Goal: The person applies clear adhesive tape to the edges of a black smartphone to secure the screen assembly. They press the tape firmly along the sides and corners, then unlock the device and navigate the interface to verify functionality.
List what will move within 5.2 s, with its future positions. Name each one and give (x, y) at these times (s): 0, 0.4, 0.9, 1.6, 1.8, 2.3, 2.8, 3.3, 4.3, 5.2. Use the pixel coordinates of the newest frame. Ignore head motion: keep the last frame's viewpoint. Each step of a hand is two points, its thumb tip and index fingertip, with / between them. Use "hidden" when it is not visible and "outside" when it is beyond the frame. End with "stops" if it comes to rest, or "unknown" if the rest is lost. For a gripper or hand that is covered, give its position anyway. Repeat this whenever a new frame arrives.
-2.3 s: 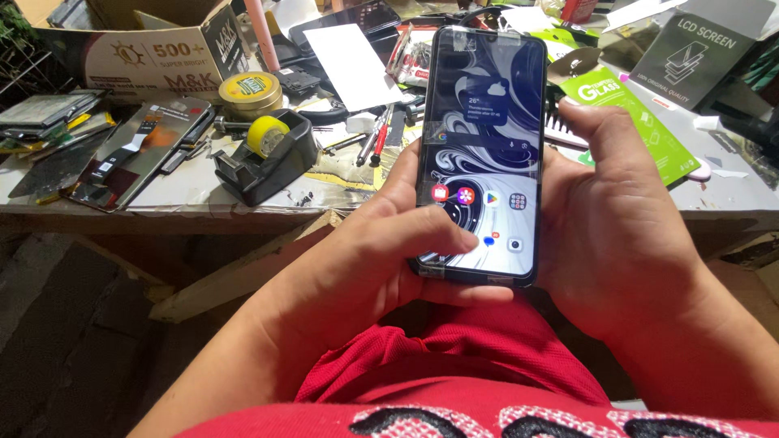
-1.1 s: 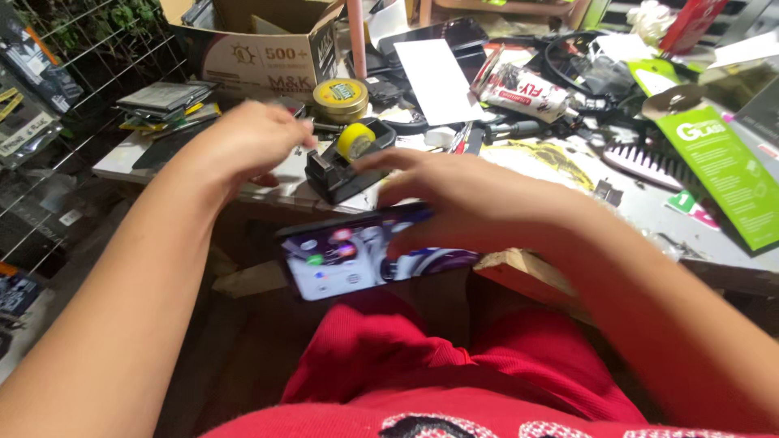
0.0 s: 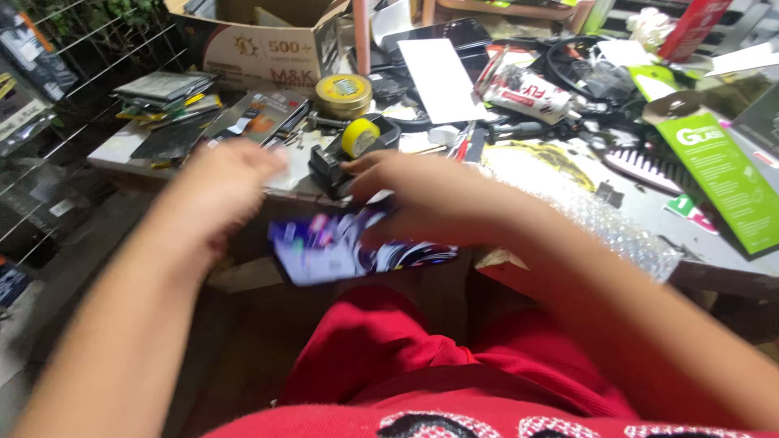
black smartphone: (363, 247) (556, 187) (654, 214) (665, 196) (663, 192) (701, 199) (740, 152) outside outside outside
piece of clear adhesive tape: (284, 165) (362, 167) (615, 173) (589, 183) (604, 177) (633, 179) hidden hidden hidden hidden
left hand: (283, 160)/(280, 170) (426, 130)/(434, 113) (600, 154)/(592, 67) (582, 176)/(548, 72) (585, 158)/(534, 73) (607, 172)/(540, 133) (628, 197)/(565, 134) (733, 223)/(626, 150) outside (688, 348)/(667, 380)
right hand: (368, 244)/(346, 203) (563, 165)/(520, 180) (614, 187)/(592, 187) (605, 208)/(580, 175) (624, 191)/(594, 187) (668, 195)/(598, 181) (683, 199)/(617, 173) outside/(714, 172) outside outside/(714, 437)

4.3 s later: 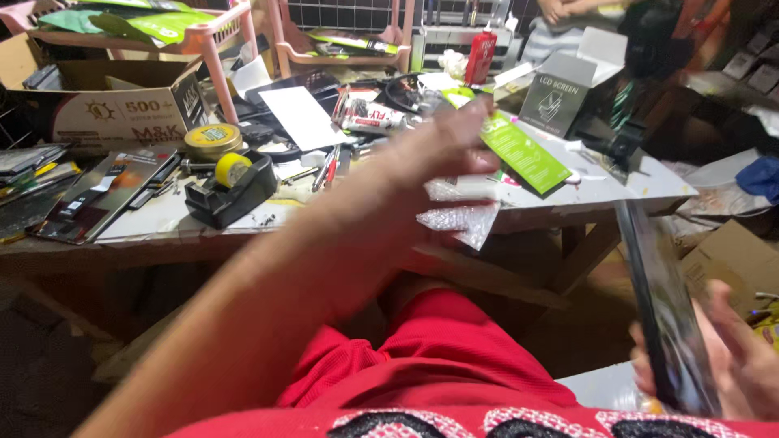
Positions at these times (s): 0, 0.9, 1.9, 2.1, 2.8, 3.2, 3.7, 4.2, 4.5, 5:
black smartphone: (663, 310) (584, 340) (480, 235) (457, 210) (411, 187) (412, 172) stops
left hand: (474, 126)/(488, 126) (498, 257)/(502, 290) (399, 210)/(422, 225) (379, 197)/(401, 210) (344, 164)/(352, 187) (386, 175)/(382, 169) (410, 150)/(462, 176) (391, 170)/(428, 198) (392, 163)/(431, 190) (369, 169)/(411, 198)
right hand: (706, 295)/(643, 304) (648, 271)/(551, 327) (585, 206)/(539, 231) (514, 260)/(525, 208) (473, 239)/(499, 168) (536, 165)/(509, 152) (499, 164)/(459, 165) (460, 167)/(421, 177) (462, 169)/(423, 183) (459, 191)/(432, 218)

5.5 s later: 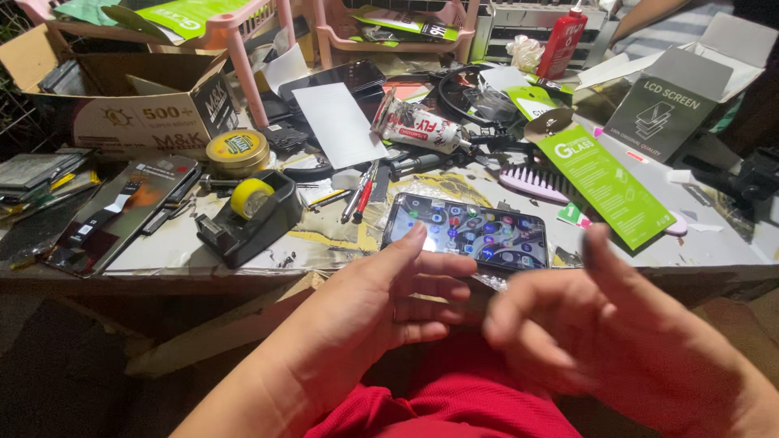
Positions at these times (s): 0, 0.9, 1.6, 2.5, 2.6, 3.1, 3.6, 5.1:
left hand: (414, 226)/(471, 269) (436, 233)/(442, 183) (450, 283)/(462, 162) (434, 270)/(461, 159) (434, 270)/(463, 160) (453, 267)/(459, 161) (469, 269)/(454, 164) (463, 241)/(456, 151)
right hand: (614, 243)/(531, 332) (567, 246)/(466, 278) (512, 293)/(546, 187) (525, 287)/(559, 159) (524, 286)/(554, 158) (524, 276)/(538, 167) (478, 226)/(471, 168) (477, 275)/(487, 185)

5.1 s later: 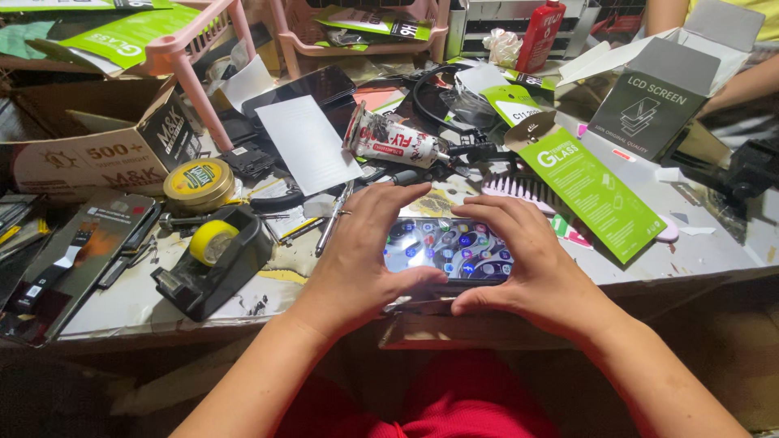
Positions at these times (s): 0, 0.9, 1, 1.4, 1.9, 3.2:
left hand: (439, 277)/(423, 184) (435, 269)/(409, 162) (435, 270)/(407, 161) (439, 277)/(403, 155) (443, 280)/(410, 160) (449, 260)/(429, 179)
right hand: (457, 310)/(461, 212) (451, 270)/(460, 179) (451, 270)/(460, 179) (452, 268)/(464, 177) (453, 266)/(468, 179) (456, 257)/(447, 194)

